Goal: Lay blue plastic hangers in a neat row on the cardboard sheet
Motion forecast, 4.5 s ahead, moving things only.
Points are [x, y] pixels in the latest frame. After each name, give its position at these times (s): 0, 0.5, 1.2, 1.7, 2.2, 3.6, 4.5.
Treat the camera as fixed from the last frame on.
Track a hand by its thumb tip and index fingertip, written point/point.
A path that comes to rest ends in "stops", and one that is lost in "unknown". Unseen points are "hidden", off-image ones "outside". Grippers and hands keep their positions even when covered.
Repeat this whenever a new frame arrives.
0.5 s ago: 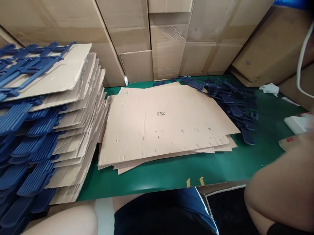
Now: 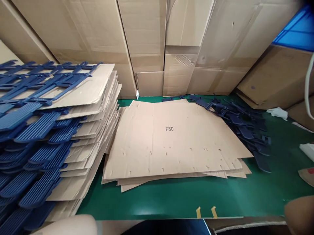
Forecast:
blue plastic hanger: [170, 99] [170, 99] [162, 98] [150, 92] [150, 119] [137, 122] [136, 123]

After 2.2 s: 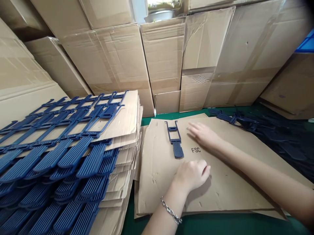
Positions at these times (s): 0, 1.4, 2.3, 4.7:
blue plastic hanger: [175, 138] [162, 142] stops
left hand: [206, 166]/[201, 170] [188, 157]/[177, 146] [192, 160]/[177, 145] [190, 158]/[174, 146]
right hand: [192, 134]/[188, 129] [221, 130]/[220, 120] [228, 117]/[226, 115] [270, 128]/[271, 130]

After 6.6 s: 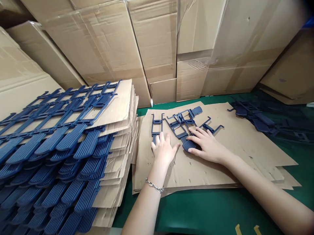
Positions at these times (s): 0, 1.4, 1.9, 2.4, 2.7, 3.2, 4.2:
blue plastic hanger: [180, 133] [173, 131] [180, 133] [178, 130] [179, 133] [175, 133] [207, 162]
blue plastic hanger: [187, 116] [202, 107] [204, 110] [204, 110] [204, 112] stops
blue plastic hanger: [193, 129] [214, 117] [215, 117] [215, 117] [214, 118] [213, 119] [208, 118]
blue plastic hanger: [203, 134] [249, 136] [251, 132] stops
left hand: [179, 141]/[169, 133] [179, 146]/[180, 142] [179, 148]/[182, 138] [179, 144]/[176, 133] [185, 148]/[179, 136] [181, 148]/[176, 138] [164, 140]/[155, 132]
right hand: [189, 150]/[186, 139] [225, 131]/[221, 117] [225, 131]/[220, 118] [225, 132]/[220, 119] [224, 132]/[218, 119] [225, 134]/[217, 120] [225, 133]/[214, 121]

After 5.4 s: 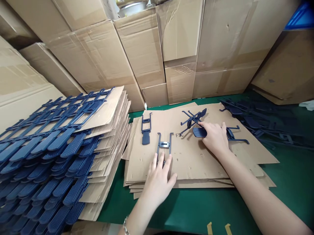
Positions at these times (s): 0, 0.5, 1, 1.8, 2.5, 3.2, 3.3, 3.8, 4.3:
blue plastic hanger: [163, 159] [146, 171] [143, 168] [145, 157] [147, 160] stops
blue plastic hanger: [194, 120] [194, 120] [194, 121] [193, 120] [183, 124] [176, 121] [179, 122] [182, 122] [185, 125]
blue plastic hanger: [195, 123] [195, 124] [194, 124] [194, 124] [187, 130] stops
left hand: [173, 171]/[170, 154] [150, 193]/[154, 172] [143, 183]/[149, 165] [146, 170]/[150, 155] [172, 129]/[171, 133] [167, 129]/[166, 132] [170, 131]/[169, 134] [171, 129]/[171, 131] [177, 131]/[178, 129]
right hand: [208, 135]/[199, 124] [207, 135]/[198, 125] [209, 136]/[198, 125] [208, 136]/[198, 125] [202, 138]/[190, 129] [202, 138]/[189, 127] [201, 138]/[189, 127] [201, 136]/[188, 127] [202, 140]/[190, 128]

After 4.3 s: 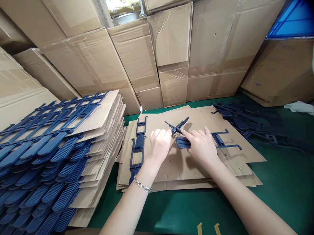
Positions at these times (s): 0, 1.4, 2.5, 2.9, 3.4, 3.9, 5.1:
blue plastic hanger: [177, 128] [154, 102] [160, 104] [159, 108] [157, 106] [162, 111] [186, 138]
blue plastic hanger: [178, 132] [153, 128] [173, 130] [173, 131] [171, 132] [173, 132] [166, 134]
blue plastic hanger: [215, 140] [204, 137] [201, 138] stops
left hand: [169, 134]/[170, 132] [136, 109]/[138, 108] [140, 120]/[141, 118] [139, 121]/[140, 119] [141, 119]/[140, 118] [143, 121]/[144, 120] [176, 132]/[180, 136]
right hand: [193, 142]/[182, 130] [195, 139]/[186, 132] [180, 137]/[179, 126] [179, 137]/[177, 128] [177, 136]/[176, 128] [178, 136]/[176, 129] [178, 141]/[174, 130]

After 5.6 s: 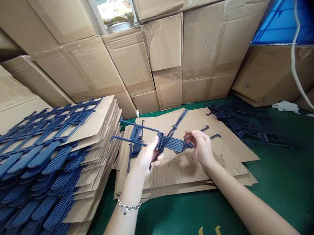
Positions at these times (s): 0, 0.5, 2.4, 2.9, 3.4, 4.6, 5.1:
blue plastic hanger: [173, 131] [182, 151] hidden hidden [147, 136] stops
blue plastic hanger: [155, 139] [157, 144] [164, 160] [165, 158] [157, 155] [156, 177] [152, 172]
left hand: [159, 136]/[166, 134] [159, 142]/[169, 145] [165, 153]/[179, 163] [165, 152]/[179, 158] [152, 145]/[170, 153] [136, 180]/[143, 166] [138, 182]/[145, 168]
right hand: [191, 131]/[186, 131] [195, 124]/[192, 133] unknown

